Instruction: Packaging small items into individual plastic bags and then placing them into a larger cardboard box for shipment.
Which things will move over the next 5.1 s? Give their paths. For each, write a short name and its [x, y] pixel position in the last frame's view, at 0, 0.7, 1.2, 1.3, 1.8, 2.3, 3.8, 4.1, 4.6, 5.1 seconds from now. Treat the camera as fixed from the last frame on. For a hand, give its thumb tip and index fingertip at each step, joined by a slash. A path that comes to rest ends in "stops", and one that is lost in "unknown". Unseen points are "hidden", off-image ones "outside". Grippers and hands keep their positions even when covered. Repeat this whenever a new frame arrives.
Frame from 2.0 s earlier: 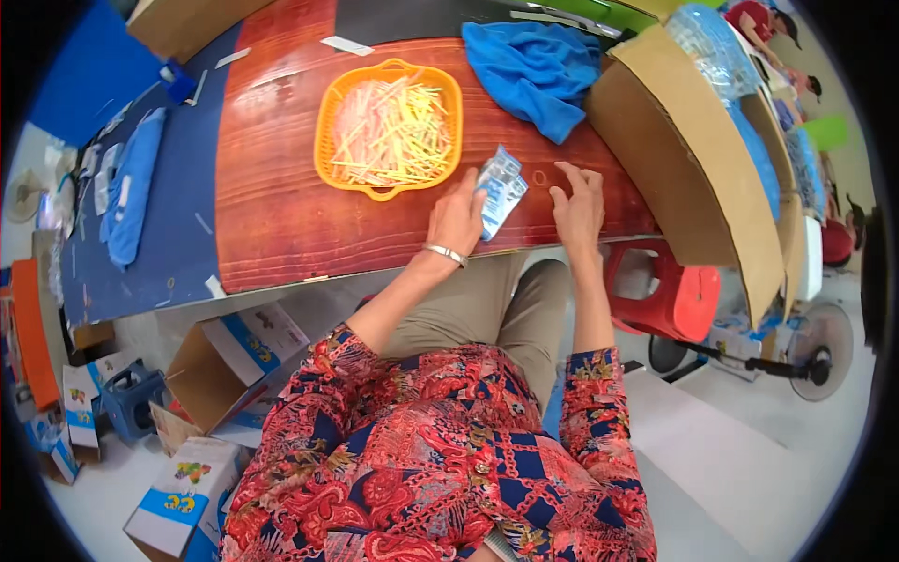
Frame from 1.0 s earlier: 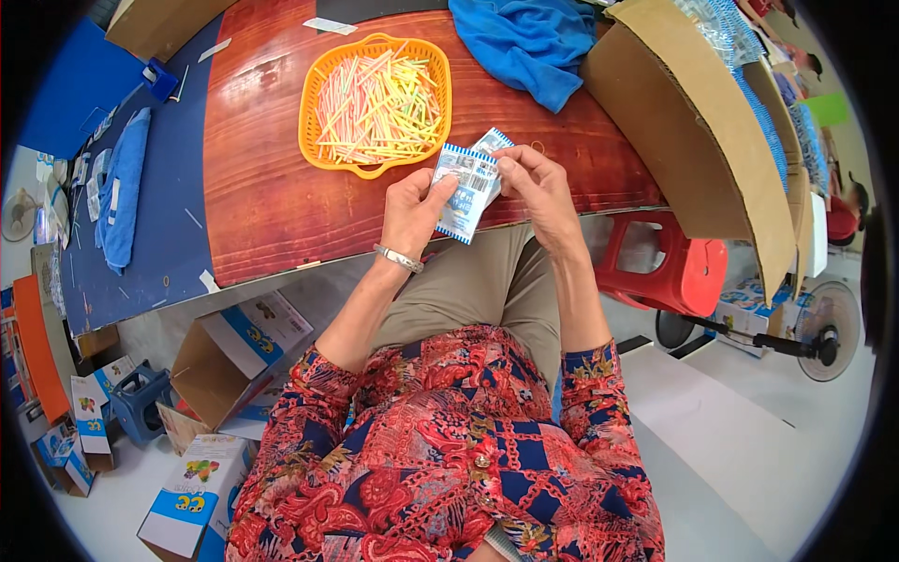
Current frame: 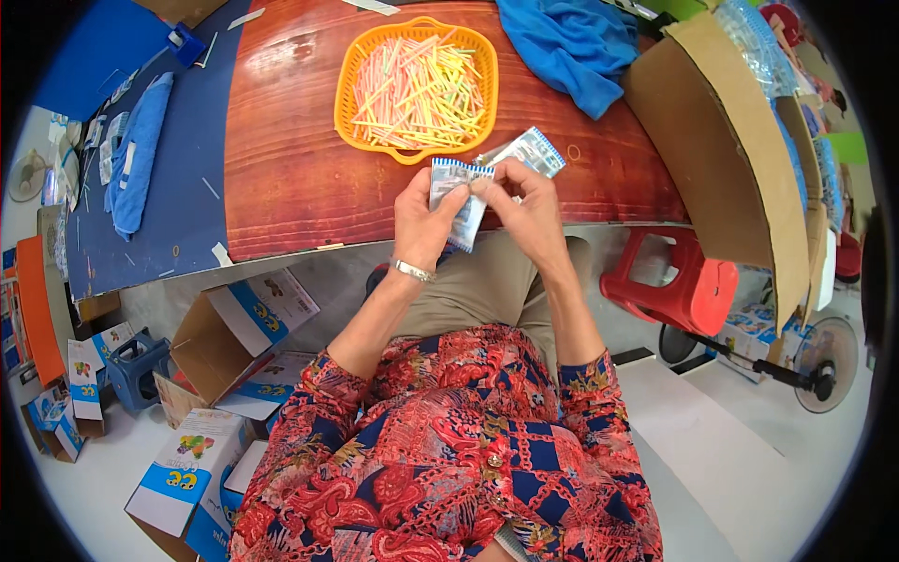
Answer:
small blue-and-white plastic bag: [458, 202] [373, 182] [364, 163] [362, 161] [365, 149] [387, 143] [425, 171] [415, 175] [382, 137] [402, 101]
bunch of thin colored sticks: hidden hidden [432, 106] [431, 98] [442, 91] [447, 44] [440, 81] [441, 86] [455, 73] [462, 81]
left hand: [462, 182]/[465, 178] [356, 171]/[361, 167] [344, 152]/[352, 147] [342, 149]/[350, 145] [344, 140]/[350, 134] [365, 131]/[364, 115] [411, 163]/[408, 125] [403, 165]/[411, 137] [366, 126]/[364, 111] [401, 88]/[378, 55]
right hand: [480, 183]/[486, 190] [434, 114]/[457, 114] [432, 111]/[447, 111] [436, 105]/[449, 107] [435, 99]/[450, 97] [424, 52]/[430, 48] [424, 88]/[431, 90] [423, 97]/[428, 94] [437, 87]/[447, 88] [442, 93]/[455, 97]

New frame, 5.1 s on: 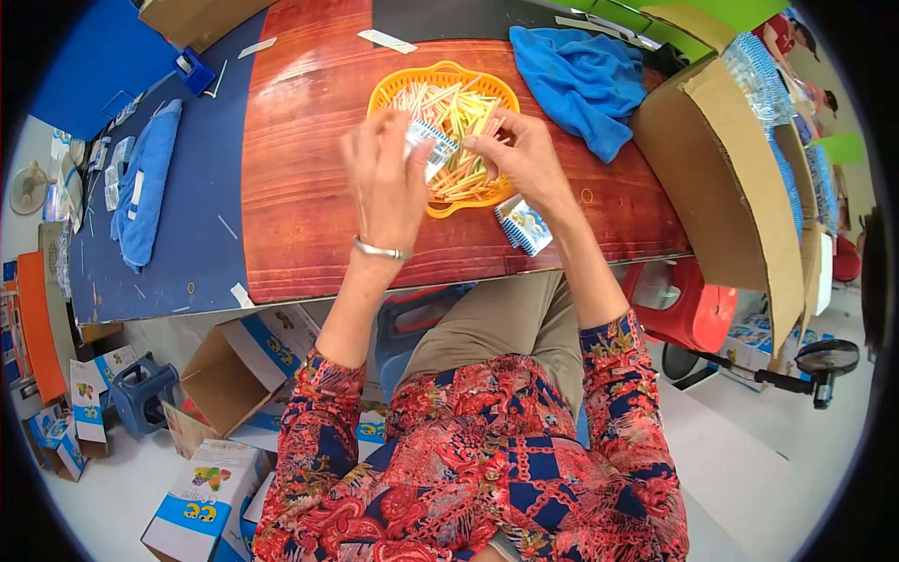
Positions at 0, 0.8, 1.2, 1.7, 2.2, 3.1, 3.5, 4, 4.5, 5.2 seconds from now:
small blue-and-white plastic bag: [427, 150] [408, 159] [408, 159] [408, 159] [408, 159] [422, 156] [458, 172] [466, 188] [481, 193] [582, 134]
bunch of thin colored sticks: [485, 129] [468, 148] [463, 148] [464, 153] [476, 160] [567, 142] [523, 122] [474, 163] [530, 149] [579, 139]
left hand: [427, 138]/[405, 104] [471, 164]/[482, 175] [462, 157]/[477, 164] [474, 169]/[483, 172] [485, 180]/[488, 180] [411, 148]/[403, 145] [440, 165]/[443, 164] [449, 169]/[460, 160] [458, 175]/[470, 170] [448, 202]/[446, 193]
right hand: [466, 142]/[478, 145] [466, 135]/[468, 124] [477, 148]/[470, 128] [463, 155]/[457, 139] [479, 155]/[475, 149] [567, 136]/[563, 133] [533, 119]/[533, 108] [487, 149]/[482, 130] [494, 174]/[494, 152] [580, 159]/[588, 140]

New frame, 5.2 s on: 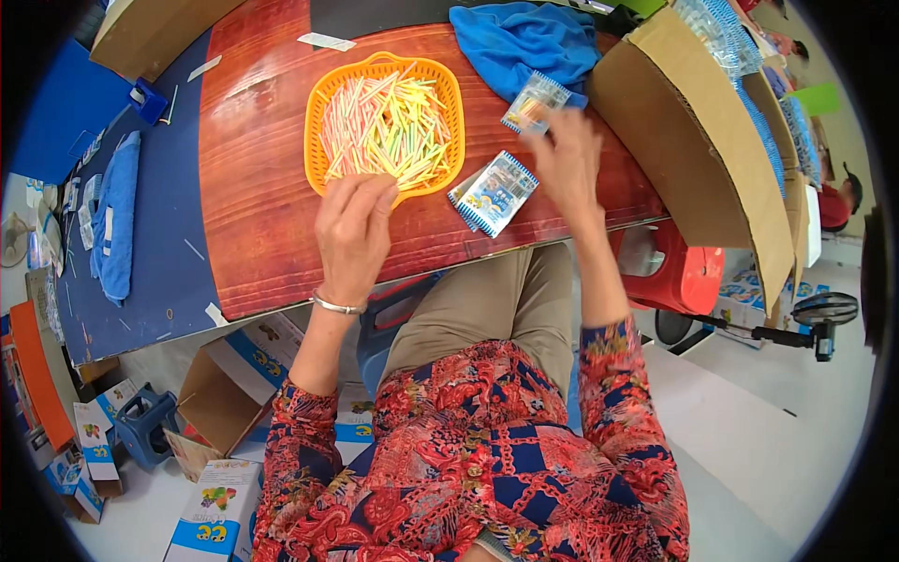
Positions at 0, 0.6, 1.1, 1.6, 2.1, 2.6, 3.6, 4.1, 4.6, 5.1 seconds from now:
small blue-and-white plastic bag: hidden hidden hidden [515, 201] [492, 200] [455, 222] [435, 227] [386, 225] [383, 226] [399, 228]
left hand: [397, 194]/[394, 185] [509, 207]/[502, 157] [491, 218]/[487, 174] [512, 218]/[495, 191] [495, 214]/[466, 179] [449, 210]/[442, 203] [428, 219]/[419, 210] [369, 213]/[374, 219] [363, 223]/[357, 223] [388, 225]/[370, 214]
right hand: [537, 132]/[543, 112] [535, 177]/[542, 169] [514, 191]/[521, 176] [535, 193]/[540, 182] [516, 194]/[520, 191] [479, 206]/[482, 196] [464, 200]/[467, 191] [396, 163]/[413, 164] [378, 98]/[400, 85] [413, 97]/[431, 95]

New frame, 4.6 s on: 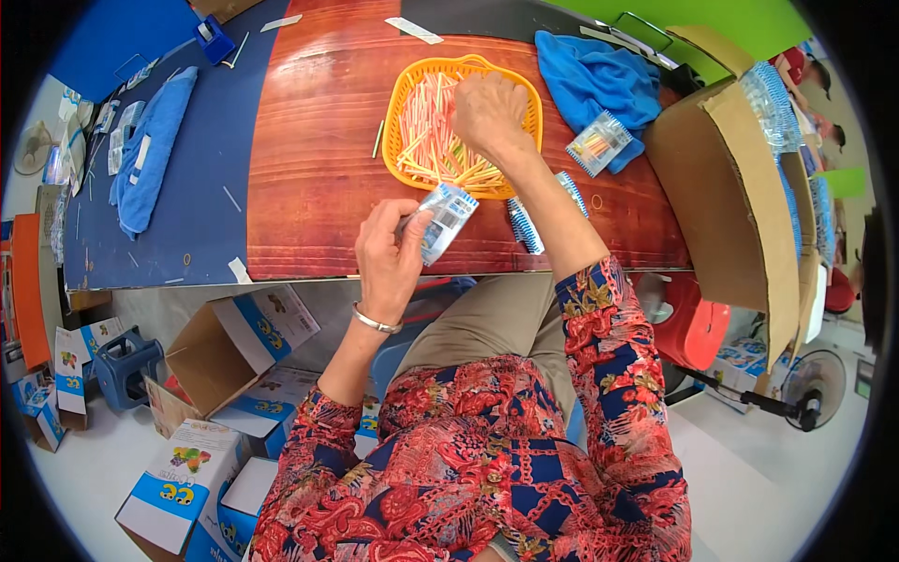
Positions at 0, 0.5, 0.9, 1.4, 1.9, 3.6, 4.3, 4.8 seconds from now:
small blue-and-white plastic bag: [442, 222] [451, 228] [441, 253] stops
bunch of thin colored sticks: hidden [487, 89] [465, 88] [411, 84] [457, 140] [460, 132] [469, 157] [482, 249]
left hand: [421, 215]/[415, 213] [440, 223]/[424, 209] [448, 130]/[439, 121] [412, 66]/[435, 73] [465, 106]/[479, 116] [473, 129]/[480, 128] [486, 153]/[472, 125] [494, 254]/[470, 198]
right hand: [453, 100]/[475, 93] [490, 107]/[505, 110] [464, 110]/[473, 114] [471, 147]/[477, 120] [455, 177]/[437, 102] [468, 177]/[463, 107] [476, 193]/[474, 138] [493, 237]/[488, 235]

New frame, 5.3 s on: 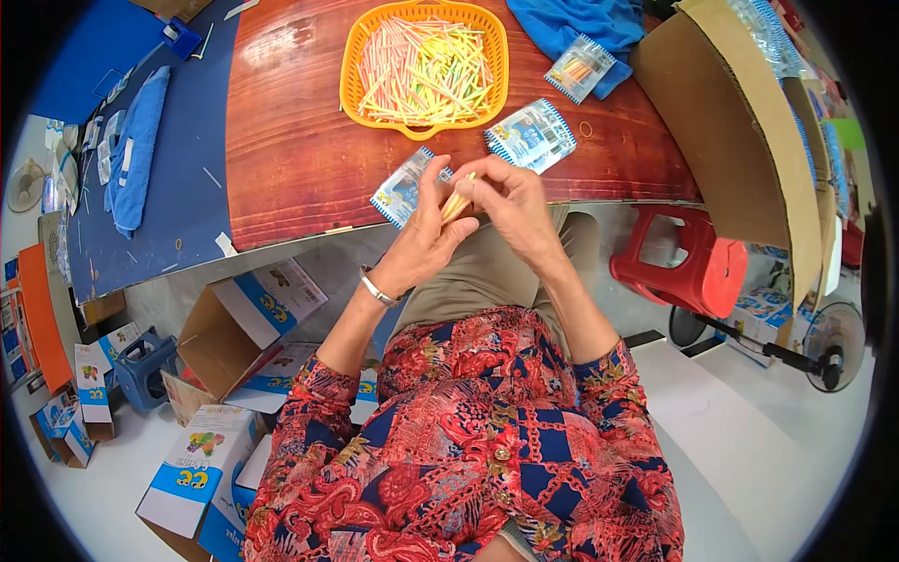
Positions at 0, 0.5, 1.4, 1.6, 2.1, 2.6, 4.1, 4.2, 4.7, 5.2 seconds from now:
small blue-and-white plastic bag: [407, 188] [407, 188] [407, 188] [407, 188] [425, 200] [421, 191] [451, 145] [449, 153] [590, 60] [582, 67]
bunch of thin colored sticks: [457, 201] [448, 185] [475, 172] [476, 176] [467, 175] [479, 169] [451, 148] [483, 126] [587, 67] [572, 82]
left hand: [469, 210]/[443, 159] [424, 201]/[404, 169] [466, 172]/[470, 180] [467, 177]/[468, 186] [409, 195]/[389, 178] [420, 187]/[413, 182] [418, 146]/[440, 140] [420, 149]/[439, 146] [461, 176]/[456, 168] [522, 148]/[521, 112]
right hand: [466, 182]/[459, 183] [461, 174]/[464, 162] [470, 163]/[466, 162] [470, 165]/[465, 168] [466, 166]/[468, 159] [479, 162]/[483, 155] [459, 153]/[466, 126] [461, 165]/[459, 140] [592, 49]/[594, 41] [549, 133]/[562, 118]

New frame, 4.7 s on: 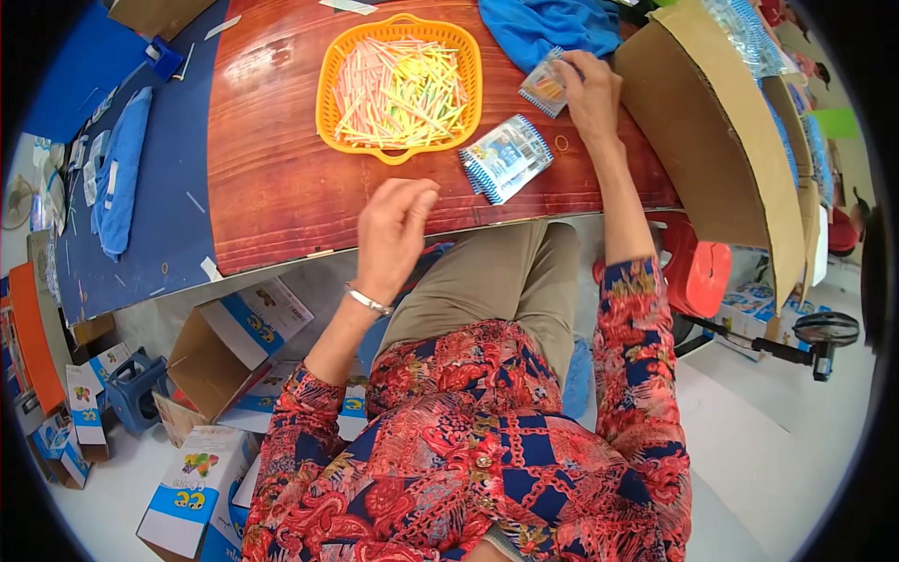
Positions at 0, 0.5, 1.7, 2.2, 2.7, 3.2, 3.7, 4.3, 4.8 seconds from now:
small blue-and-white plastic bag: hidden hidden [380, 190] [380, 191] [407, 200] [397, 203] stops
bunch of thin colored sticks: [556, 80] [542, 97] stops
bunch of thin colored sticks: hidden hidden hidden hidden hidden [404, 40] [357, 62] [387, 99] [398, 97]
left hand: [434, 197]/[428, 189] [494, 165]/[491, 130] [369, 192]/[367, 184] [368, 193]/[366, 188] [397, 204]/[385, 187] [351, 113]/[359, 107] [374, 53]/[393, 50] [394, 71]/[408, 73] [421, 107]/[406, 85]
right hand: [561, 61]/[564, 53] [521, 148]/[533, 132] [383, 88]/[397, 91] [371, 67]/[392, 61] [360, 69]/[381, 63] [402, 53]/[422, 62] [384, 90]/[377, 69] [399, 133]/[369, 61] [401, 103]/[398, 68]

